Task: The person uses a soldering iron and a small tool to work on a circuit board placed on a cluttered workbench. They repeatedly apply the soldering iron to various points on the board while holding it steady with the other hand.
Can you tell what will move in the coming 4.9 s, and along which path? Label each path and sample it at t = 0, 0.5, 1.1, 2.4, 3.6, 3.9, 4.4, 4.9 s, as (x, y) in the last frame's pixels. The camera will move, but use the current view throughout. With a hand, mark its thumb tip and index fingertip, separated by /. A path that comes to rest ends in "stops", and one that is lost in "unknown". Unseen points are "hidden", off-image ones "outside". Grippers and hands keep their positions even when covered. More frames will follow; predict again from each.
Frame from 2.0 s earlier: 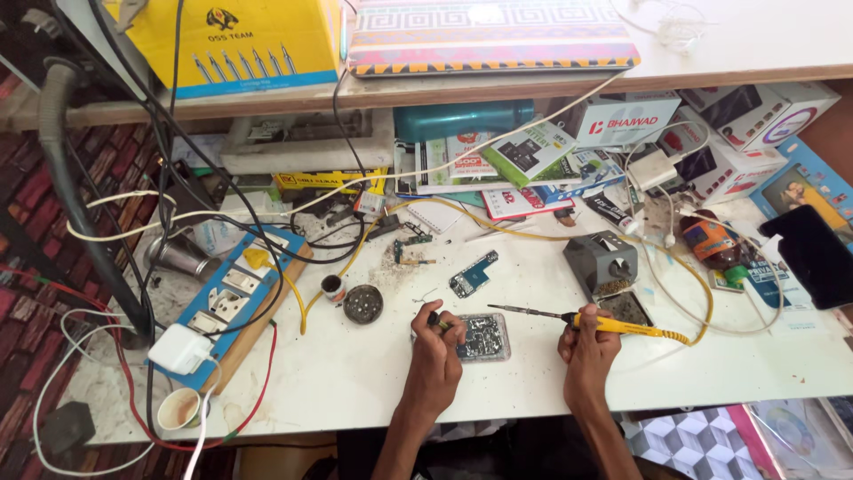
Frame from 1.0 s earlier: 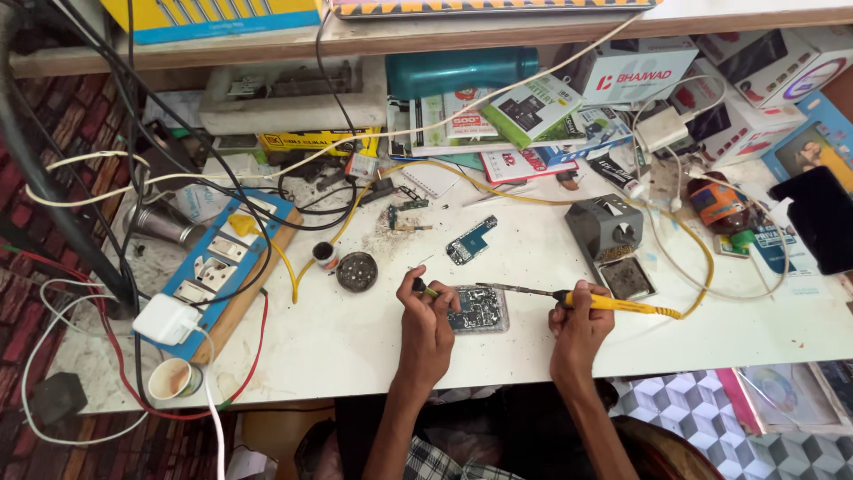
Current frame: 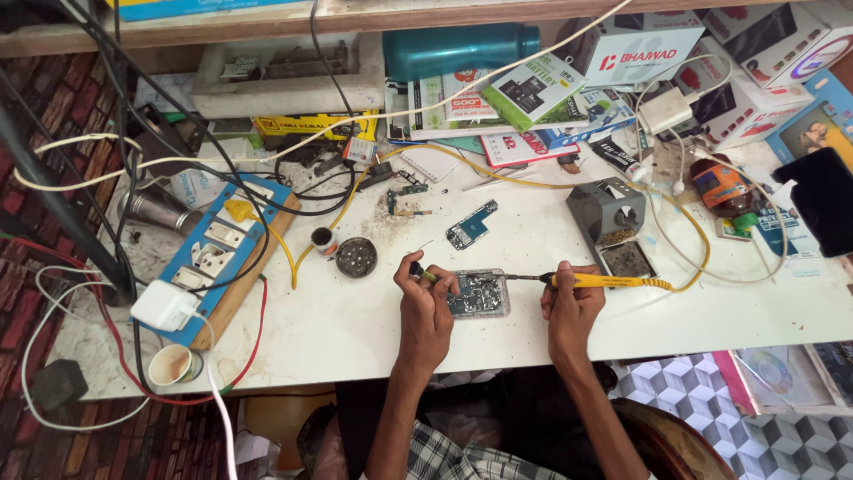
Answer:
yellow soldering iron: (569, 280) (576, 282) (584, 282) (572, 284) (581, 281) (582, 280) (590, 277) (583, 276)
small green and black screwdriver: (428, 276) (425, 278) (423, 284) (426, 286) (448, 286) (443, 284) stops
left hand: (443, 277)/(425, 252) (440, 281)/(425, 256) (437, 287)/(419, 262) (440, 287)/(426, 265) (461, 288)/(450, 267) (456, 285)/(443, 265) (452, 284)/(421, 248) (449, 286)/(432, 256)
right hand: (566, 264)/(562, 278) (576, 267)/(573, 281) (590, 266)/(581, 280) (572, 266)/(569, 282) (581, 268)/(573, 279) (585, 268)/(576, 279) (589, 269)/(581, 272) (585, 259)/(578, 270)

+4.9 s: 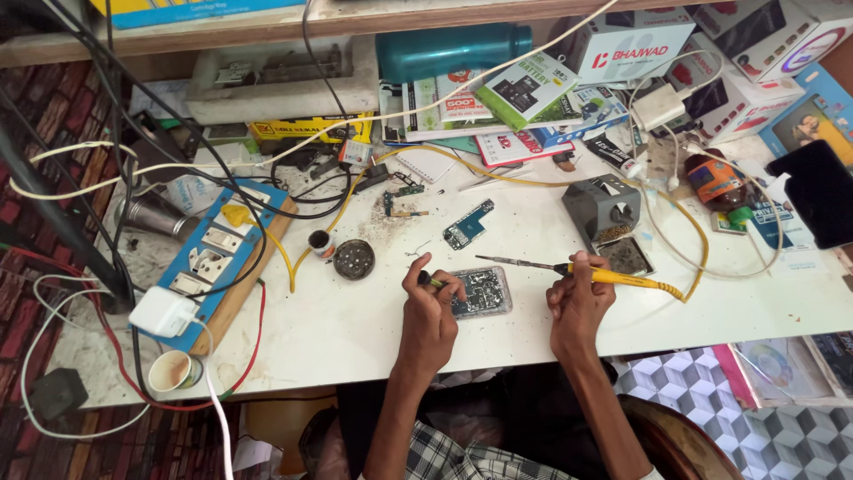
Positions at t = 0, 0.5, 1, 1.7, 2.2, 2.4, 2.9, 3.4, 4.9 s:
small green and black screwdriver: (435, 283) (435, 283) (432, 283) (435, 284) (432, 283) (431, 284) (517, 350) hidden (424, 265)
left hand: (446, 286)/(429, 256) (448, 285)/(433, 260) (445, 287)/(430, 259) (446, 289)/(432, 263) (445, 284)/(428, 261) (446, 285)/(429, 263) (531, 355)/(520, 349) (547, 427)/(514, 409) (436, 263)/(417, 234)

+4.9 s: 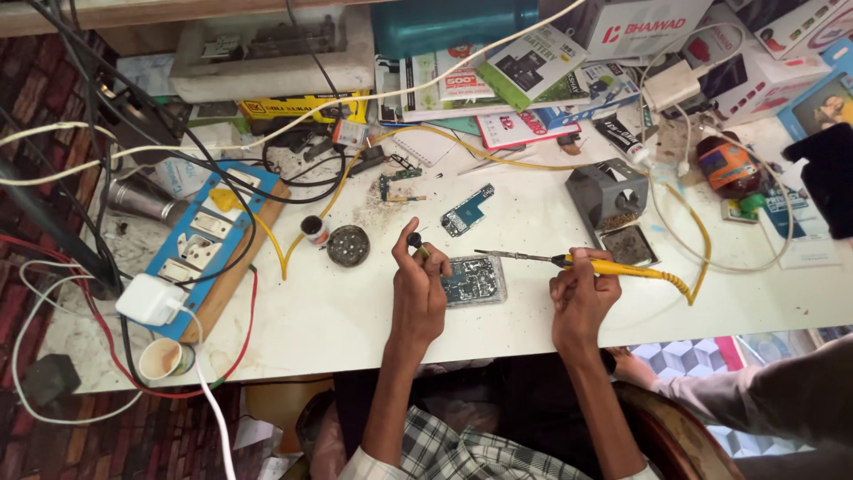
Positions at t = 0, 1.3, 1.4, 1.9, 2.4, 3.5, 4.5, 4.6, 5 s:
small green and black screwdriver: (421, 252) (409, 218) (414, 224) (424, 248) stops
left hand: (435, 251)/(414, 220) (419, 219)/(412, 197) (426, 225)/(419, 203) (436, 246)/(431, 224) (434, 252)/(429, 228) (434, 254)/(429, 231) (431, 255)/(426, 232) stops
right hand: (581, 252)/(576, 258) (588, 249)/(575, 255) (584, 248)/(572, 255) (587, 248)/(574, 253) (580, 248)/(568, 259) (575, 252)/(557, 260) stops

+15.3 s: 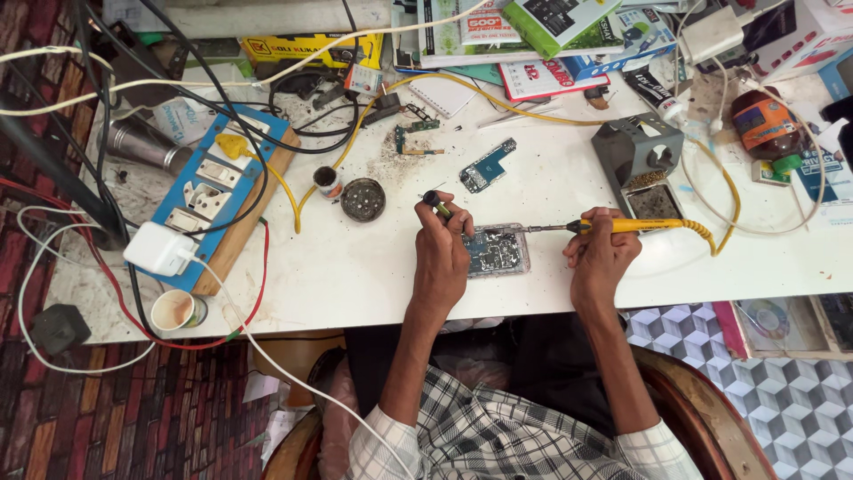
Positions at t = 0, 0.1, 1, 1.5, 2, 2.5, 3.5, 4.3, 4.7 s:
yellow soldering iron: (598, 225) (596, 225) (613, 234) (616, 243) (603, 237) (598, 234) (596, 229) (632, 249) (630, 247)
small green and black screwdriver: (441, 209) (441, 210) (437, 214) (447, 220) (442, 221) (449, 224) (441, 224) (449, 225) (450, 226)
left hand: (457, 212)/(451, 202) (457, 212)/(451, 202) (456, 212)/(449, 207) (461, 217)/(467, 215) (453, 219)/(461, 219) (461, 221)/(467, 220) (455, 219)/(458, 224) (461, 221)/(468, 224) (461, 221)/(467, 219)
right hand: (604, 207)/(584, 221) (602, 208)/(582, 220) (624, 222)/(602, 227) (625, 225)/(611, 237) (611, 217)/(596, 234) (605, 214)/(590, 232) (601, 212)/(589, 226) (643, 232)/(631, 248) (644, 229)/(625, 245)

